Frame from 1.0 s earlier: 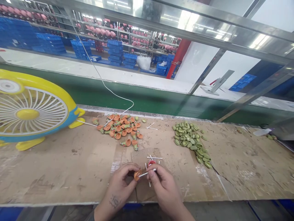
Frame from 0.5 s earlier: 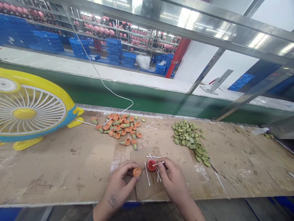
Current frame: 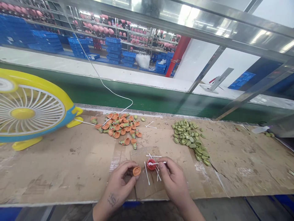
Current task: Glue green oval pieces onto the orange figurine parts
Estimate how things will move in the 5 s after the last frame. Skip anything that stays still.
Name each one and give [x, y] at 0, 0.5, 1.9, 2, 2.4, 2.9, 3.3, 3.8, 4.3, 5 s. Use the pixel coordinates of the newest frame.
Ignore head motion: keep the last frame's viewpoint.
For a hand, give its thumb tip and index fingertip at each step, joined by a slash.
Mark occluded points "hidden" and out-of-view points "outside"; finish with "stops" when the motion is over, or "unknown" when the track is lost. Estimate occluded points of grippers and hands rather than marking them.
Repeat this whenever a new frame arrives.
orange and green figurine part: [136, 171] [136, 172] [135, 172] [135, 172] [134, 172] [132, 169] [131, 166] [134, 167] stops
white cotton swab: [157, 163] [147, 170] [156, 166] [152, 168] [148, 169] [157, 162] [156, 163] [158, 162] [147, 166] [156, 162]
left hand: [136, 173]/[139, 169] [137, 174]/[140, 169] [136, 175]/[139, 167] [137, 175]/[139, 168] [137, 176]/[140, 168] [135, 173]/[134, 166] [134, 169]/[133, 162] [135, 171]/[134, 155] [136, 172]/[136, 156] [135, 169]/[135, 159]
right hand: [159, 162]/[155, 165] [150, 168]/[146, 172] [157, 165]/[153, 168] [155, 167]/[150, 170] [150, 168]/[146, 171] [159, 161]/[155, 164] [158, 161]/[154, 164] [160, 161]/[156, 164] [149, 165]/[146, 169] [158, 161]/[154, 164]

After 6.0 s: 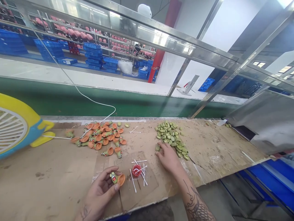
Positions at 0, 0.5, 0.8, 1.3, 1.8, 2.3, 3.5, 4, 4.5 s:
orange and green figurine part: [118, 179] [120, 186] [116, 192] [116, 196] [115, 192] [102, 201] [81, 200] hidden hidden
green oval piece: [158, 148] [132, 180] [124, 188] [125, 191] [119, 191] [99, 200] [77, 203] hidden hidden
left hand: [119, 182]/[116, 169] [121, 191]/[120, 181] [123, 198]/[120, 186] [124, 203]/[121, 192] [121, 194]/[123, 181] [101, 198]/[106, 194] [76, 203]/[86, 187] unknown
right hand: [159, 151]/[157, 144] [135, 185]/[131, 175] [130, 193]/[124, 183] [133, 195]/[121, 187] [126, 195]/[114, 188] [156, 163]/[154, 160] [154, 165]/[152, 163] unknown

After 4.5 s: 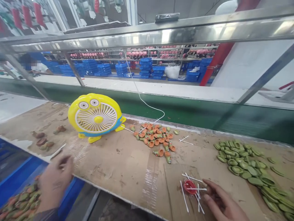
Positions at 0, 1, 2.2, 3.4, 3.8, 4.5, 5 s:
white cotton swab: [197, 189] [196, 187] [188, 190] [187, 189] [195, 187] [200, 188] [197, 187]
orange and green figurine part: [136, 134] [172, 186] [175, 189] [174, 185] [174, 185] [171, 186] [171, 187]

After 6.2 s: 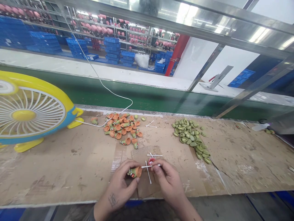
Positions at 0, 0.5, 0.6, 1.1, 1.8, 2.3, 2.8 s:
white cotton swab: [150, 166] [157, 162] [159, 161] [146, 165] [157, 161] stops
orange and green figurine part: [135, 173] [130, 166] [131, 166] stops
green oval piece: hidden hidden hidden hidden hidden [183, 141] [177, 157]
left hand: [136, 176]/[140, 167] [134, 169]/[133, 163] [134, 170]/[133, 164] [135, 173]/[135, 167] [134, 171]/[134, 168] stops
right hand: [155, 164]/[151, 166] [159, 161]/[155, 163] [161, 161]/[156, 163] [148, 162]/[146, 166] [165, 156]/[162, 154] [185, 144]/[182, 142] [182, 158]/[176, 158]

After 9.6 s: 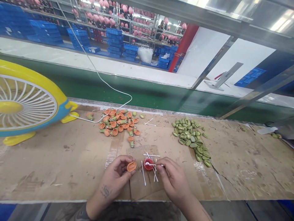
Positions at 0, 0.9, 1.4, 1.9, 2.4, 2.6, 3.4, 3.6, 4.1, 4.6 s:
white cotton swab: [154, 165] [143, 166] [154, 160] [152, 163] [144, 163] [148, 162] [155, 164] [147, 167] [148, 164] [152, 163]
left hand: [135, 169]/[132, 163] [136, 171]/[133, 166] [135, 169]/[134, 161] [135, 169]/[134, 161] [134, 169]/[135, 159] [133, 167]/[135, 156] [133, 173]/[138, 165] [132, 173]/[138, 164] [134, 173]/[136, 167] [134, 168]/[133, 164]
right hand: [158, 165]/[154, 168] [147, 164]/[143, 169] [155, 160]/[152, 163] [155, 162]/[151, 165] [147, 162]/[144, 168] [152, 161]/[148, 165] [159, 162]/[155, 165] [150, 166]/[147, 169] [151, 163]/[147, 167] [155, 161]/[151, 164]

